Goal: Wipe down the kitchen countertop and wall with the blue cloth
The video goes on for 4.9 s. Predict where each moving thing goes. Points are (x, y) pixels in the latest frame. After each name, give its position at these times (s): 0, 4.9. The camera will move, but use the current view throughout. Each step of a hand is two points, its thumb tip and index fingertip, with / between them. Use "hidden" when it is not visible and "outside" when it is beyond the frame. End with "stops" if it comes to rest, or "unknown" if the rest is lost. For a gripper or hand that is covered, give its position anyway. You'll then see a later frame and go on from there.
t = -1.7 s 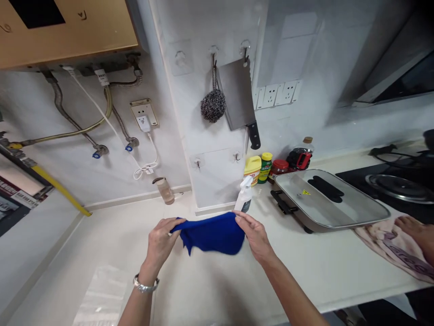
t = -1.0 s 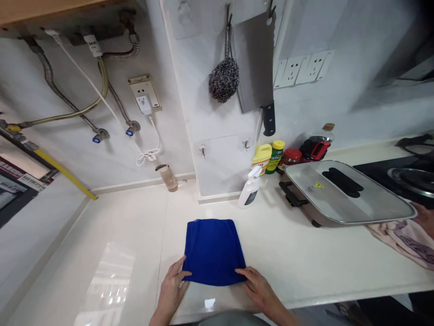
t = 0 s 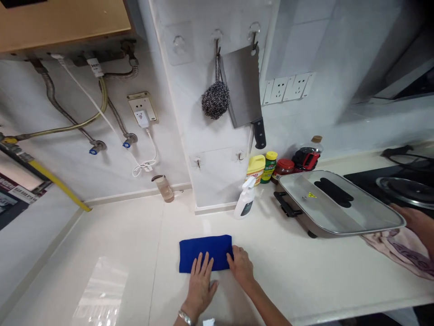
blue cloth: (205, 253) (150, 205)
left hand: (212, 278)/(214, 259) (159, 205)/(162, 197)

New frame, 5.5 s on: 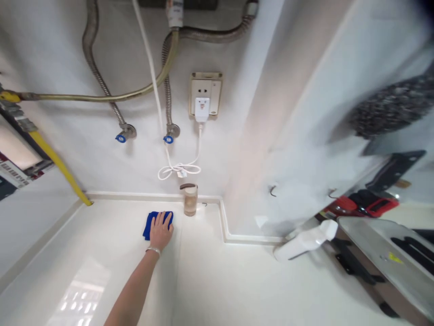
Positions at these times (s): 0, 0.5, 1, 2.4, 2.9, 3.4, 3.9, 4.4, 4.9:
blue cloth: (157, 225) (216, 286) outside (322, 250) (312, 225) (312, 238) outside outside outside
left hand: (170, 224)/(172, 213) (229, 304)/(237, 281) outside unknown

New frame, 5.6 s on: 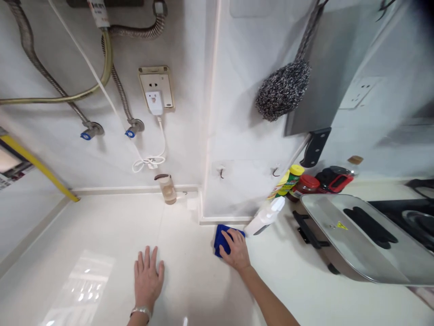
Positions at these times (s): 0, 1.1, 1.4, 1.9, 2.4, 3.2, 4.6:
blue cloth: (229, 241) (217, 260) (182, 244) (184, 214) (191, 258) (252, 303) (284, 288)
left hand: (160, 264)/(155, 249) (159, 266)/(155, 251) (159, 268)/(155, 251) (159, 268)/(155, 251) (157, 266)/(154, 251) (250, 310)/(260, 294) (293, 308)/(308, 291)
right hand: (222, 246)/(222, 232) (212, 269)/(211, 250) (179, 253)/(176, 237) (180, 219)/(180, 207) (185, 267)/(184, 247) (279, 321)/(275, 299) outside/(311, 316)

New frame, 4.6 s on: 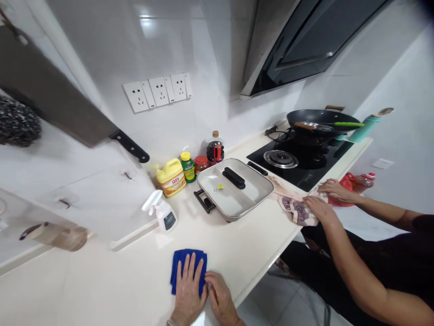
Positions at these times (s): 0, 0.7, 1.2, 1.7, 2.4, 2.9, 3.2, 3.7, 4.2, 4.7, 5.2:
blue cloth: (189, 271) outside outside (220, 283) outside outside outside (125, 276) (127, 269) (146, 304) (144, 305)
left hand: (200, 281)/(203, 260) outside outside (230, 314)/(239, 296) outside outside outside (140, 278)/(140, 260) (145, 274)/(143, 256) outside/(137, 308) outside/(150, 301)
right hand: (213, 288)/(205, 281) (213, 292)/(208, 282) (211, 290)/(207, 280) (274, 304)/(271, 297) (209, 309)/(207, 306) (206, 303)/(202, 305) (206, 302)/(202, 305) (204, 301)/(201, 302) (204, 298)/(201, 301) (204, 302)/(202, 304) (204, 303)/(203, 305)

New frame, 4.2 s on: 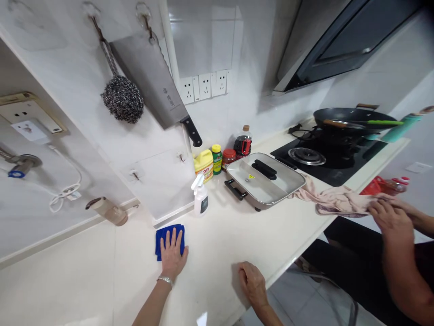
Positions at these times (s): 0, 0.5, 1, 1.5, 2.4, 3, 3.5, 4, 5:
blue cloth: (170, 241) (190, 269) (189, 269) (189, 265) (178, 261) (177, 232) (178, 229) (191, 264) (141, 235)
left hand: (185, 246)/(182, 231) (184, 292)/(184, 271) (198, 290)/(195, 266) (193, 282)/(200, 273) (186, 257)/(180, 244) (187, 225)/(176, 219) (185, 231)/(180, 219) (198, 271)/(198, 253) (148, 236)/(147, 226)

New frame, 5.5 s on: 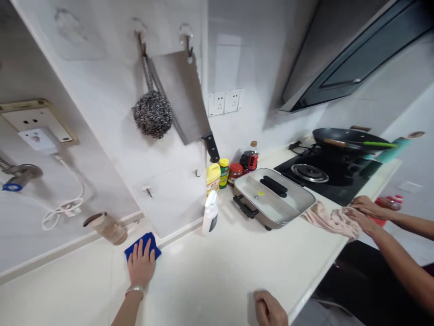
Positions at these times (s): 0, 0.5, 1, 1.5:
blue cloth: (142, 250) (189, 308) (248, 309) (255, 310)
left hand: (150, 250)/(148, 240) (198, 318)/(198, 294) (256, 323)/(263, 299) outside/(269, 302)
right hand: (258, 299)/(254, 300) (298, 277)/(282, 269) (301, 272)/(286, 264) (286, 274)/(275, 269)

